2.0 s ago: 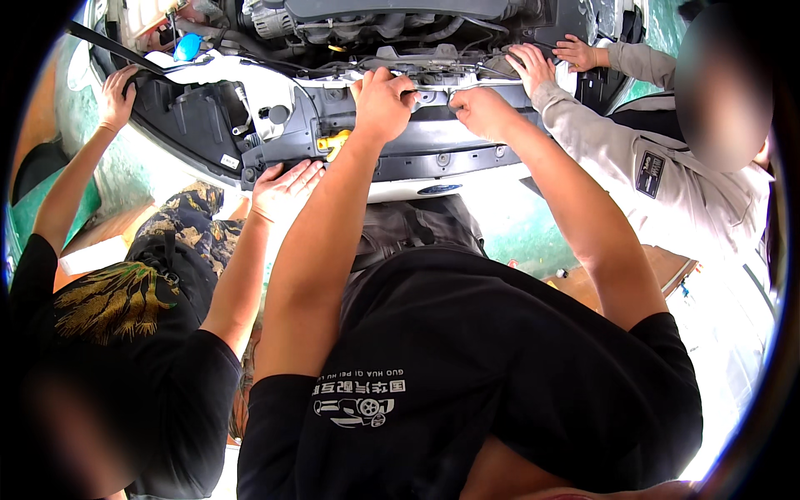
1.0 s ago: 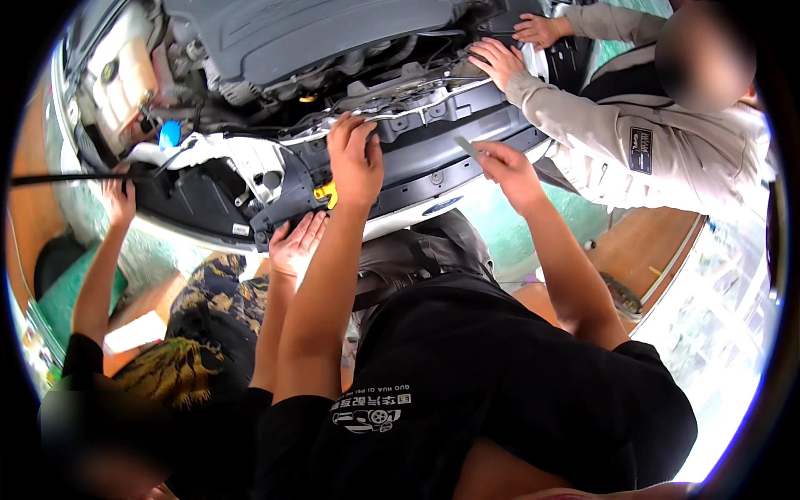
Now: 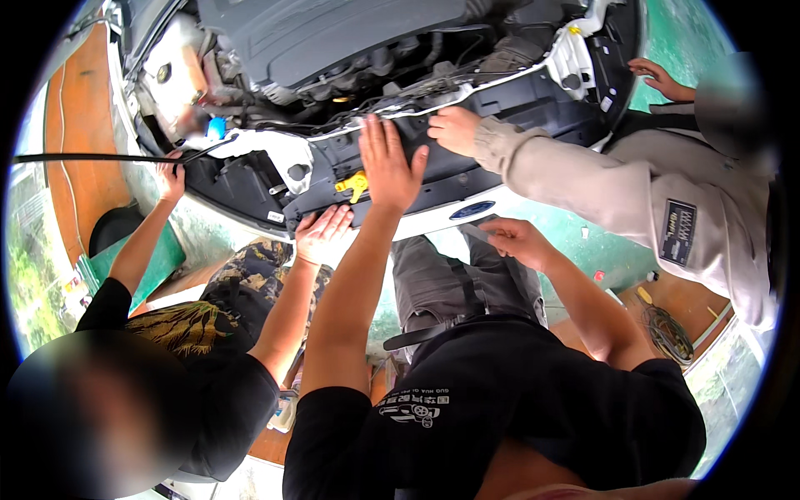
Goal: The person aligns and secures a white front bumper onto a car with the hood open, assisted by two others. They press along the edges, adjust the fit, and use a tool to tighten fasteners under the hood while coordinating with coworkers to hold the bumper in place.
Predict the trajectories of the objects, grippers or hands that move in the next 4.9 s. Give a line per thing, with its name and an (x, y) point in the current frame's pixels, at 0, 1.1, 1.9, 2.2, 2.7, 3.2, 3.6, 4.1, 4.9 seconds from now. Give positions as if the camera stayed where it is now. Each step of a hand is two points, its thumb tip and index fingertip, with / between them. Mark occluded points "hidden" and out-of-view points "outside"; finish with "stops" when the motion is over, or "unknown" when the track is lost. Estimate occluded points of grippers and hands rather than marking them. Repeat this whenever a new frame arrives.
small flat gray metal tool: (474, 231) (549, 266) hidden hidden hidden hidden hidden hidden hidden
white front bumper with black top panel: (468, 197) (449, 193) (427, 203) (394, 213) (399, 197) (414, 186) (446, 178) (454, 204) (445, 203)
left hand: (426, 149)/(389, 121) (360, 181)/(350, 172) (272, 242)/(276, 235) (308, 247)/(302, 247) (308, 239)/(297, 239) (284, 233)/(281, 217) (287, 229)/(279, 216) (288, 210)/(291, 204) (305, 204)/(296, 211)
right hand: (489, 239)/(480, 230) (544, 270)/(544, 263) (392, 231)/(385, 219) (317, 215)/(302, 199) (301, 228)/(304, 217) (296, 236)/(299, 228) (303, 233)/(306, 226) (307, 235)/(304, 229) (489, 119)/(527, 127)

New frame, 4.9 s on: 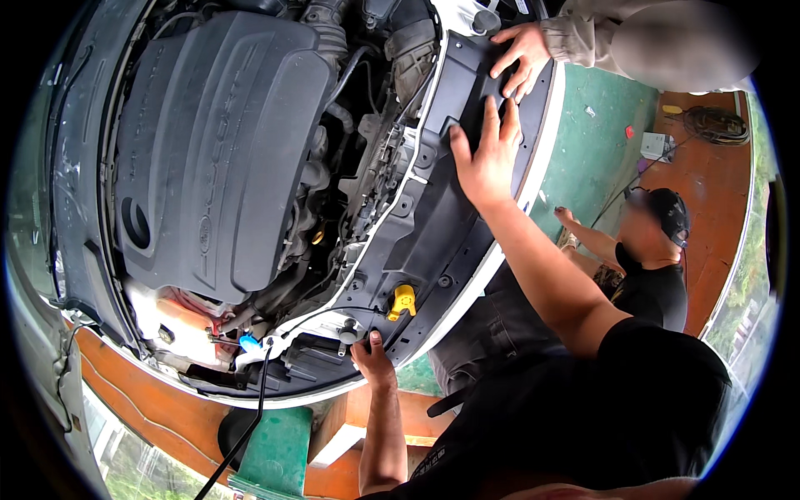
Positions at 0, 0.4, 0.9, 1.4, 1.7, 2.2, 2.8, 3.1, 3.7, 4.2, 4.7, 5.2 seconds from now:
white front bumper with black top panel: (490, 237) (491, 231) (506, 218) (546, 201) (577, 178) (616, 136) (619, 98) (613, 97) (619, 98) (615, 108) (501, 216) (525, 164)
left hand: (374, 330)/(371, 338) (380, 325)/(374, 334) (373, 314)/(345, 307) (500, 110)/(485, 66) (508, 77)/(506, 33) (518, 70)/(505, 26) (513, 78)/(496, 31) (509, 84)/(490, 35) (513, 80)/(492, 34) (507, 78)/(498, 35) (530, 71)/(516, 42) (478, 287)/(424, 269)
right hand: (454, 127)/(492, 97) (466, 113)/(494, 85) (455, 111)/(483, 80) (444, 121)/(466, 91) (454, 129)/(466, 96) (552, 83)/(557, 76) (539, 29)/(540, 31) outside (536, 21)/(530, 10) (524, 100)/(555, 88) (531, 81)/(558, 76) (554, 44)/(543, 51)

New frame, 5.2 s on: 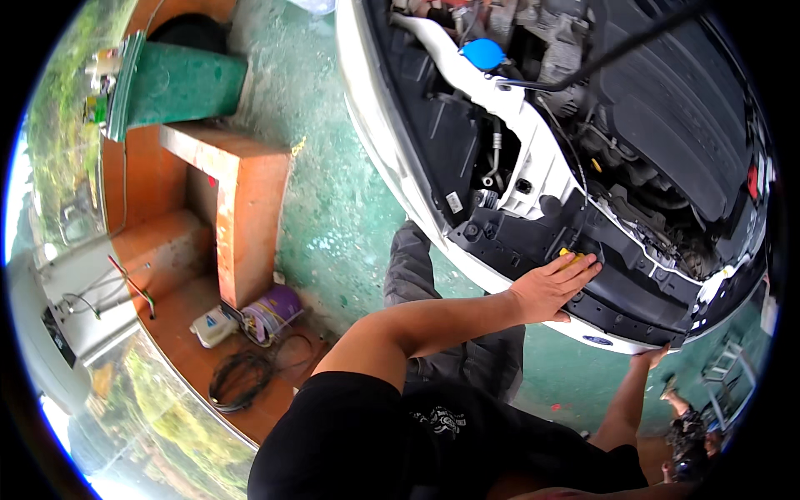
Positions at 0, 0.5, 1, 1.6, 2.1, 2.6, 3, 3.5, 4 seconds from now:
white front bumper with black top panel: (596, 325) (596, 320) (569, 319) (585, 305) (593, 316) (593, 322) (594, 323) (594, 323) (582, 324)
left hand: (564, 317)/(591, 273) (573, 305)/(588, 263) (380, 110)/(362, 104) (405, 189)/(387, 174) (504, 218)/(492, 203) (502, 224)/(495, 203) (509, 238)/(522, 225) (513, 244)/(533, 220) (471, 197)/(480, 194)
right hand: (668, 341)/(659, 332) (646, 327)/(628, 328) (646, 333)/(626, 332) (633, 326)/(620, 345) (633, 327)/(621, 346) (633, 331)/(622, 349) (631, 327)/(620, 346) (635, 331)/(623, 349) (636, 333)/(625, 348)

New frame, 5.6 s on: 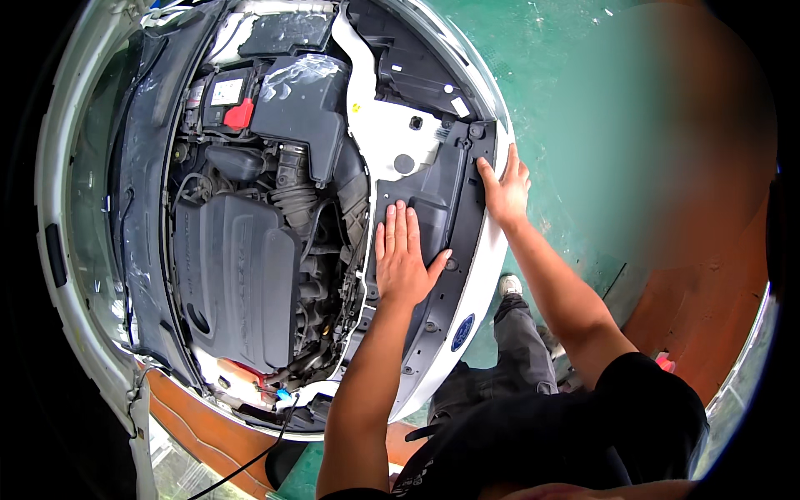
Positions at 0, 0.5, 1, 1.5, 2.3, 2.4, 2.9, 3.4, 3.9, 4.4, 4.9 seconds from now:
white front bumper with black top panel: (450, 322) (452, 301) (455, 270) (450, 282) (524, 223) (529, 217) (455, 327) (454, 326) (457, 321) (456, 311) (457, 318)
left hand: (447, 252)/(408, 209) (447, 264)/(408, 222) (446, 269)/(407, 230) (452, 261)/(419, 224) (376, 393)/(361, 390) (372, 406)/(362, 409) (373, 396)/(364, 405) (372, 394)/(365, 400) (370, 392)/(367, 398) (366, 394)/(364, 399) (372, 390)/(368, 396)
right hand: (480, 162)/(516, 146) (483, 174)/(519, 154) (484, 180)/(519, 156) (501, 178)/(525, 157) (491, 154)/(489, 158) (493, 153)/(498, 154) (496, 153)/(503, 152) (493, 158)/(492, 160) (487, 153)/(493, 154) (494, 150)/(501, 152) (488, 152)/(492, 155)

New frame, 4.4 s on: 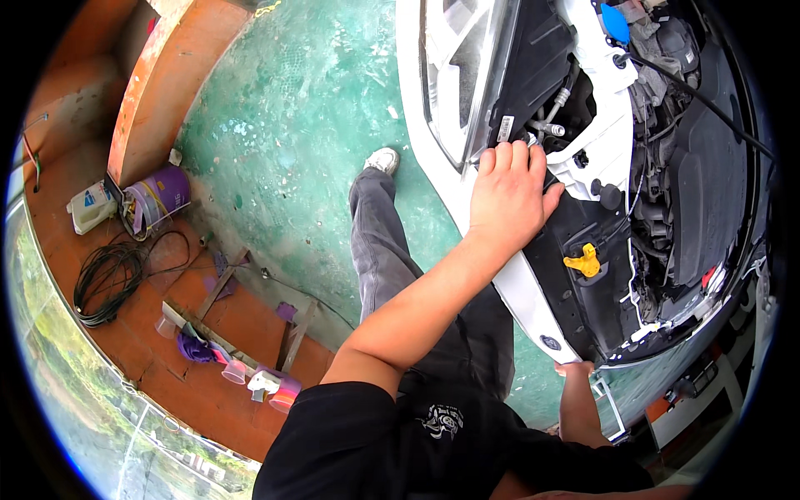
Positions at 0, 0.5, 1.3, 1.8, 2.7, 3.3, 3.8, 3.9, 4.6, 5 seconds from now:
white front bumper with black top panel: (558, 329) (553, 331) (550, 327) (540, 312) (604, 387) (592, 400) (587, 393) (588, 393) (586, 366) (614, 385)
left hand: (555, 185)/(533, 152) (545, 187)/(521, 148) (517, 167)/(497, 121) (537, 181)/(538, 160) (585, 336)/(600, 331) (589, 330)/(604, 325) (590, 321)/(606, 315) (588, 322)/(603, 313) (576, 333)/(592, 315) (628, 352)/(631, 344)
right hand: (589, 359)/(577, 352) (592, 359)/(580, 347) (579, 356)/(564, 360) (577, 346)/(563, 355) (585, 351)/(571, 358) (593, 350)/(574, 349) (589, 350)/(577, 340) (592, 348)/(580, 339) (545, 364)/(539, 360) (538, 371)/(532, 369)

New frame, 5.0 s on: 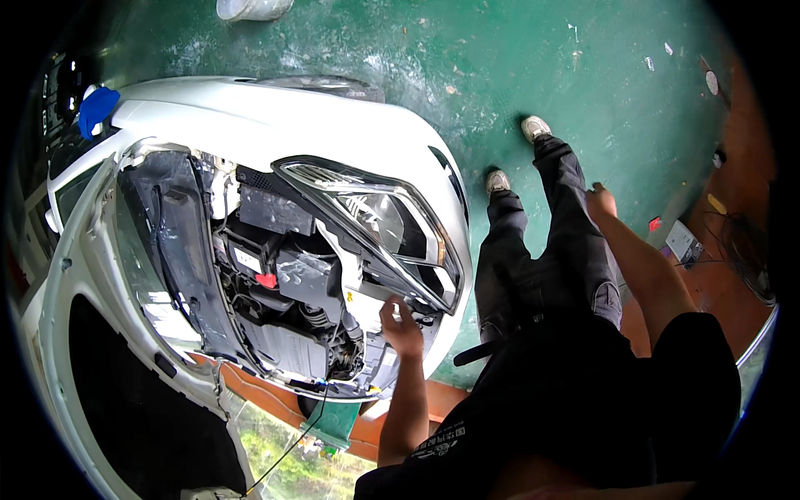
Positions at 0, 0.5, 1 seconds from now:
left hand: (398, 303)/(391, 298) (315, 185)/(284, 208) (325, 172)/(289, 198)
right hand: (585, 190)/(588, 186) (391, 208)/(381, 172) (396, 183)/(380, 149)

